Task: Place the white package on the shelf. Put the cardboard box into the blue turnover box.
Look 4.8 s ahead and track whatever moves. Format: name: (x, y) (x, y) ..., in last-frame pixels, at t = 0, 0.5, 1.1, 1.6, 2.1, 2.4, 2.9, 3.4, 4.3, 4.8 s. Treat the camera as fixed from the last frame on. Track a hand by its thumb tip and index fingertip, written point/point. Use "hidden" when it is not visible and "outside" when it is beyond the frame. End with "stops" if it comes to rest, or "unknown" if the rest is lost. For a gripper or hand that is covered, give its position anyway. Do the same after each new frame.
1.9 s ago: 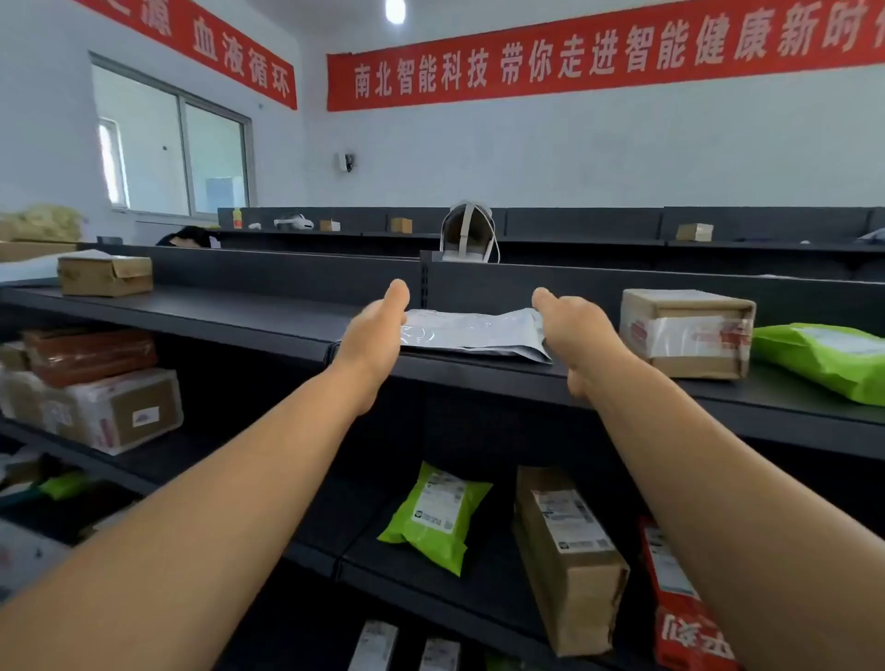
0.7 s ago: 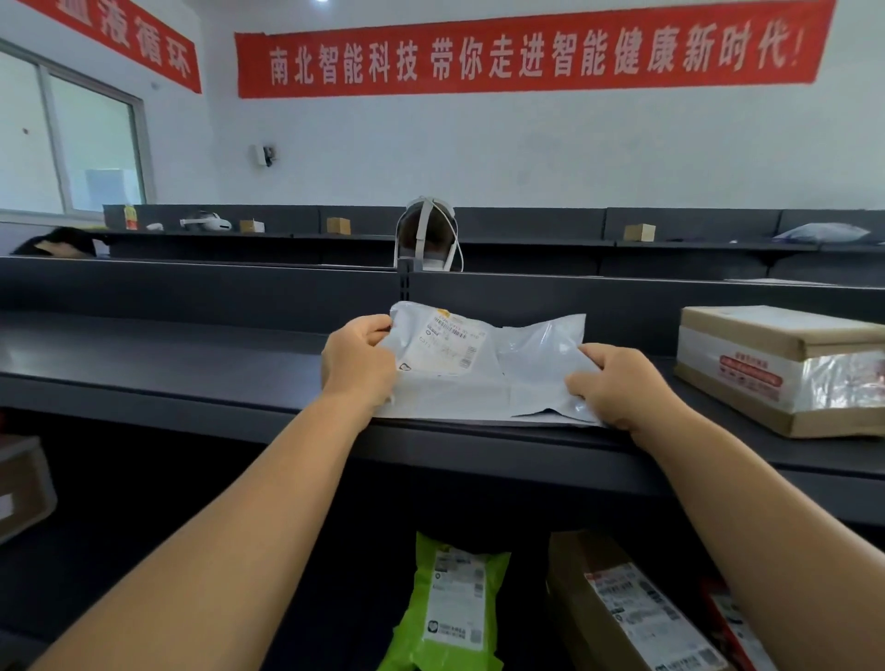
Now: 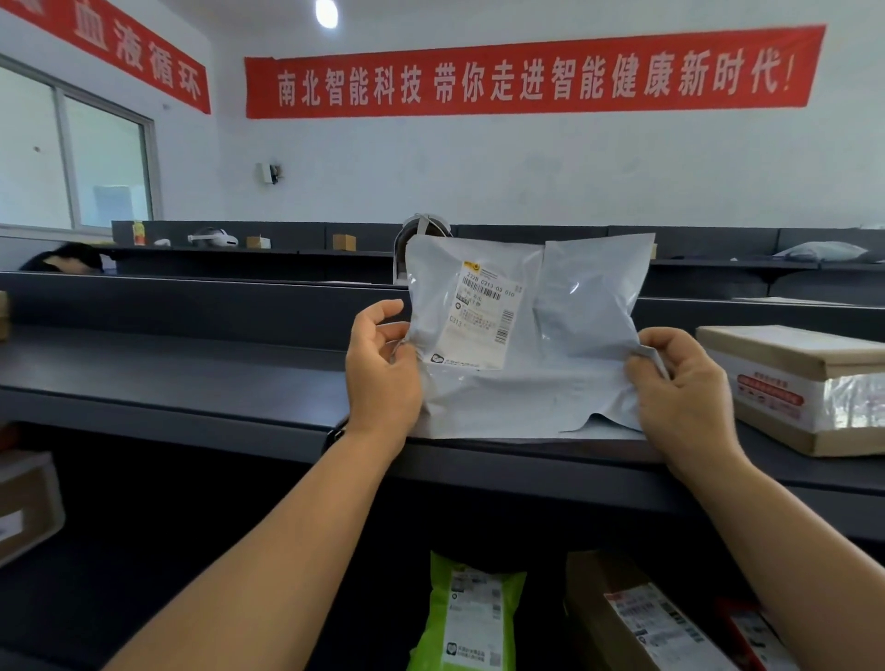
white plastic mailer package: (526, 339) (521, 389) (541, 400) stops
small cardboard box with white and red tape: (802, 387) (802, 387) (802, 387) (802, 387) (818, 391) (820, 386) (834, 347) (835, 342) outside outside
left hand: (402, 345)/(400, 303) (402, 354)/(416, 321) (559, 315)/(534, 280) (727, 309)/(679, 293) (816, 305)/(742, 349) (823, 330)/(806, 354) (824, 366)/(800, 327) (815, 376)/(782, 322) outside outside
right hand: (634, 355)/(630, 350) (628, 357)/(611, 337) (657, 304)/(657, 286) (882, 269)/(868, 252) outside/(872, 340) (874, 334)/(838, 369) outside/(863, 329) outside/(875, 327) outside unknown

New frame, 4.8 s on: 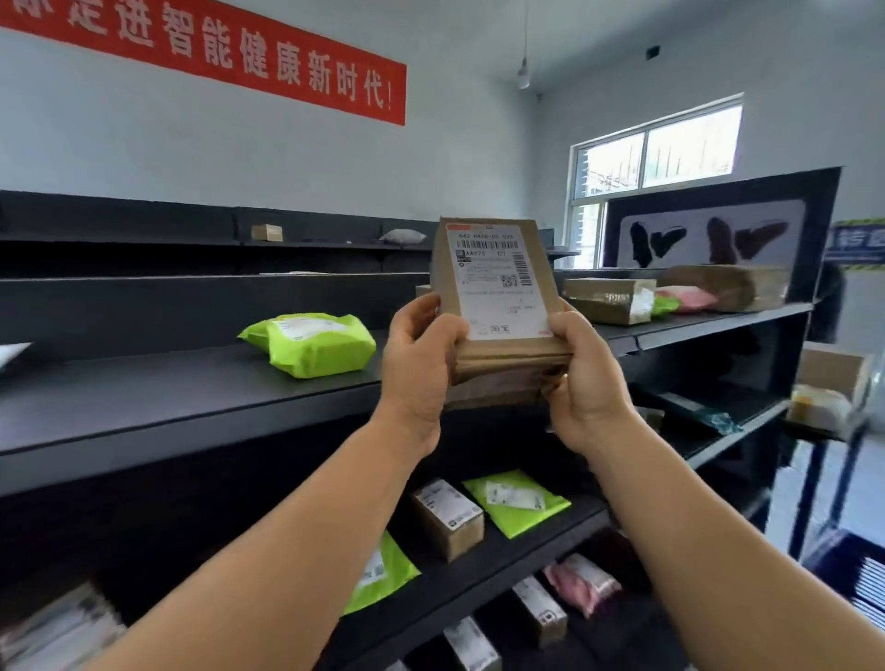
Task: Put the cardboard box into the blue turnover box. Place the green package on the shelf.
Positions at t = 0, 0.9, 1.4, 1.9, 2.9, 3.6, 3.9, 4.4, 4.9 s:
small cardboard box with white and red tape: (498, 309) outside outside outside (879, 625) (847, 667) (849, 646) stops
left hand: (467, 328)/(448, 296) (858, 445)/(831, 439) (875, 464)/(869, 469) (871, 479)/(863, 488) (857, 590)/(858, 594) (836, 644)/(834, 646) (842, 635)/(838, 637) outside (846, 476)/(850, 478)
right hand: (543, 321)/(518, 299) outside outside outside outside outside outside outside outside/(882, 489)

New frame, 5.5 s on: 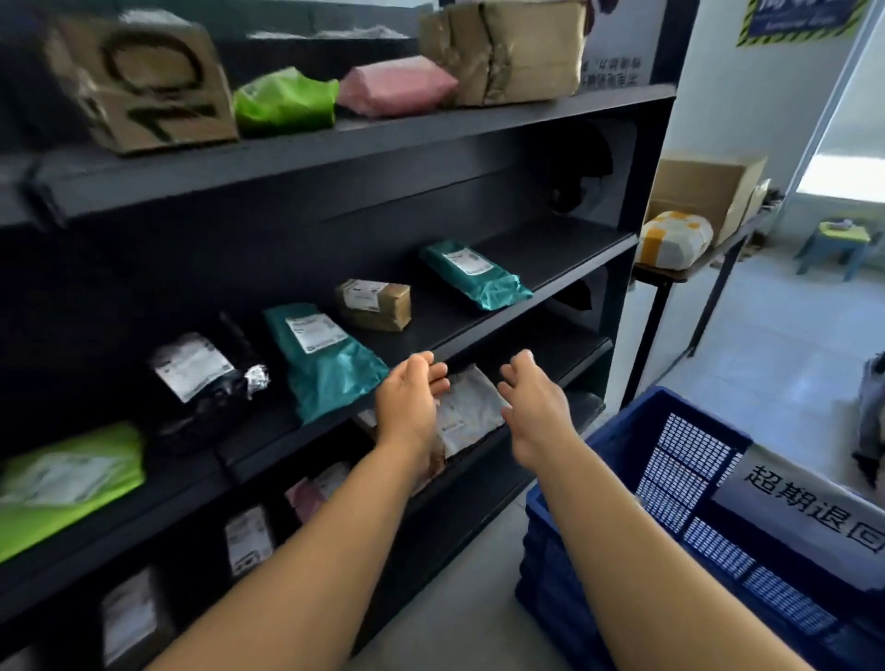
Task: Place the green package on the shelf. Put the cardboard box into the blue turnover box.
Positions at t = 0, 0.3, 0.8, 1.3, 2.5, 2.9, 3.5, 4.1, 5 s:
left hand: (415, 358)/(436, 354) (260, 372)/(288, 362) outside unknown
right hand: (514, 356)/(492, 370) (375, 355)/(350, 372) (42, 410)/(16, 434) outside unknown

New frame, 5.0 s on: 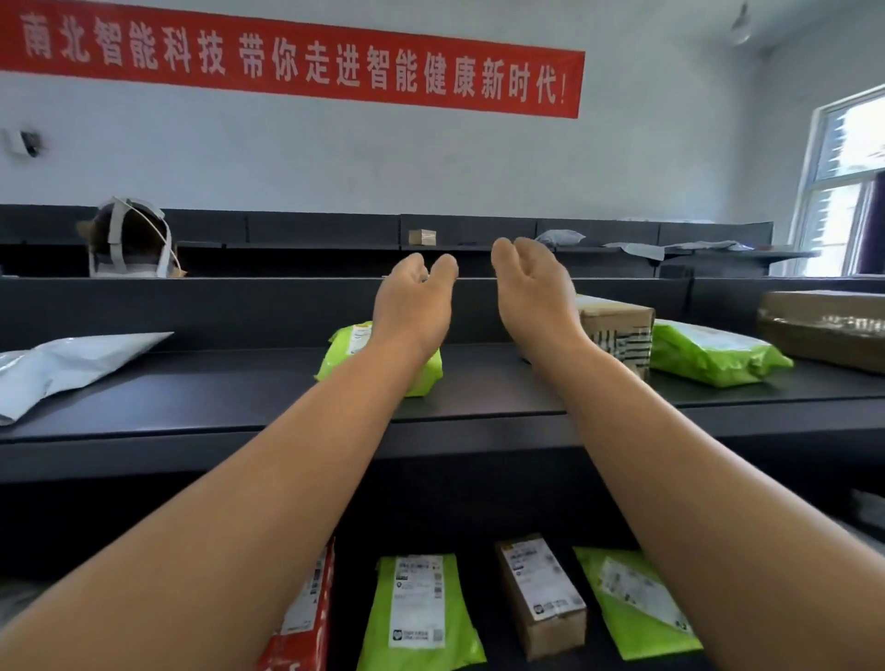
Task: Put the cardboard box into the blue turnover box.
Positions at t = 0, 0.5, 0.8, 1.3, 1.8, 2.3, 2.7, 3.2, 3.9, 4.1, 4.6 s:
long cardboard box with striped tape: (611, 335) (611, 335) (601, 343) (617, 307) (629, 297) (612, 341) (607, 344) (599, 351) (682, 347) (730, 352) outside
left hand: (449, 262)/(430, 284) (569, 276)/(541, 288) (575, 291)/(570, 313) (605, 300)/(586, 285) (600, 284)/(584, 267) (656, 321)/(557, 289) (611, 335)/(586, 304) (579, 340)/(502, 301) (645, 391)/(570, 276) (688, 408)/(609, 270) outside/(854, 315)
right hand: (503, 240)/(513, 271) (661, 239)/(642, 251) (629, 280)/(614, 316) (633, 298)/(612, 294) (648, 293)/(616, 288) (663, 283)/(612, 295) (654, 295)/(620, 307) (672, 287)/(641, 304) (767, 311)/(773, 317) (825, 324)/(824, 322) outside

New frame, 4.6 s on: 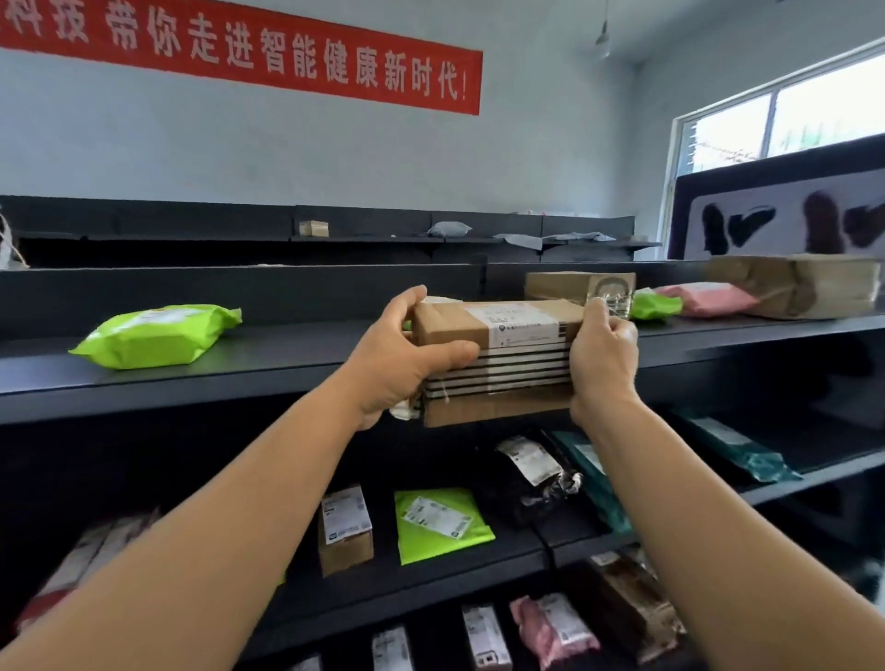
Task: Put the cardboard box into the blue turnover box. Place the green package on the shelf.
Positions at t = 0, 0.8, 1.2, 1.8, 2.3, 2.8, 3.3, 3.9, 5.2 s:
long cardboard box with striped tape: (495, 360) outside outside outside outside outside outside outside outside
left hand: (476, 350)/(434, 283) outside outside outside outside outside outside outside outside
right hand: (599, 301)/(590, 318) outside outside outside outside outside outside outside outside

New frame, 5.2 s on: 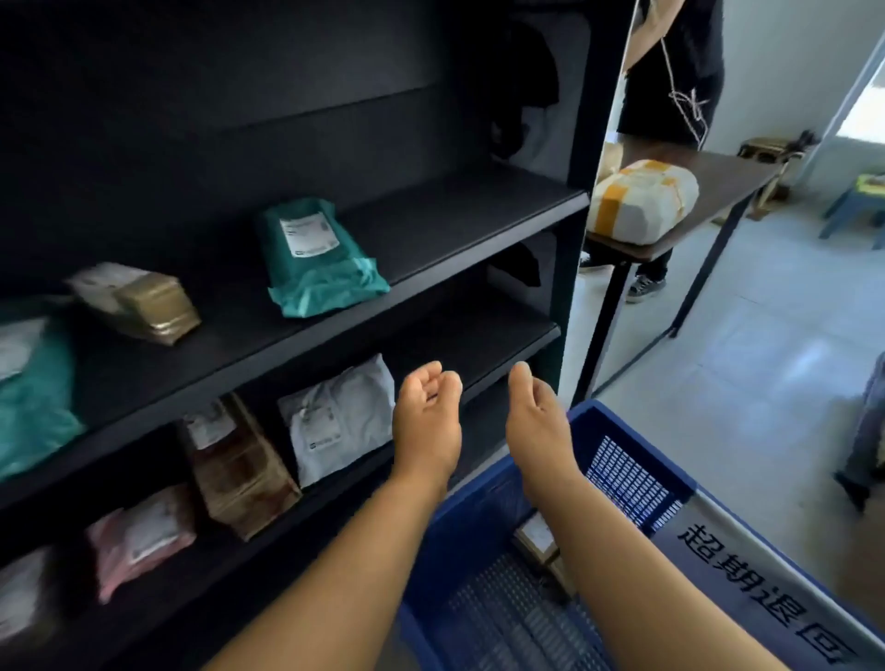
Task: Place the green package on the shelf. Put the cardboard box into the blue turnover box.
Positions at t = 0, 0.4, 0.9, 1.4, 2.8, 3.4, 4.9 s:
left hand: (450, 374)/(442, 361) (6, 443)/(18, 417) unknown
right hand: (518, 361)/(511, 391) (143, 397)/(129, 438) unknown

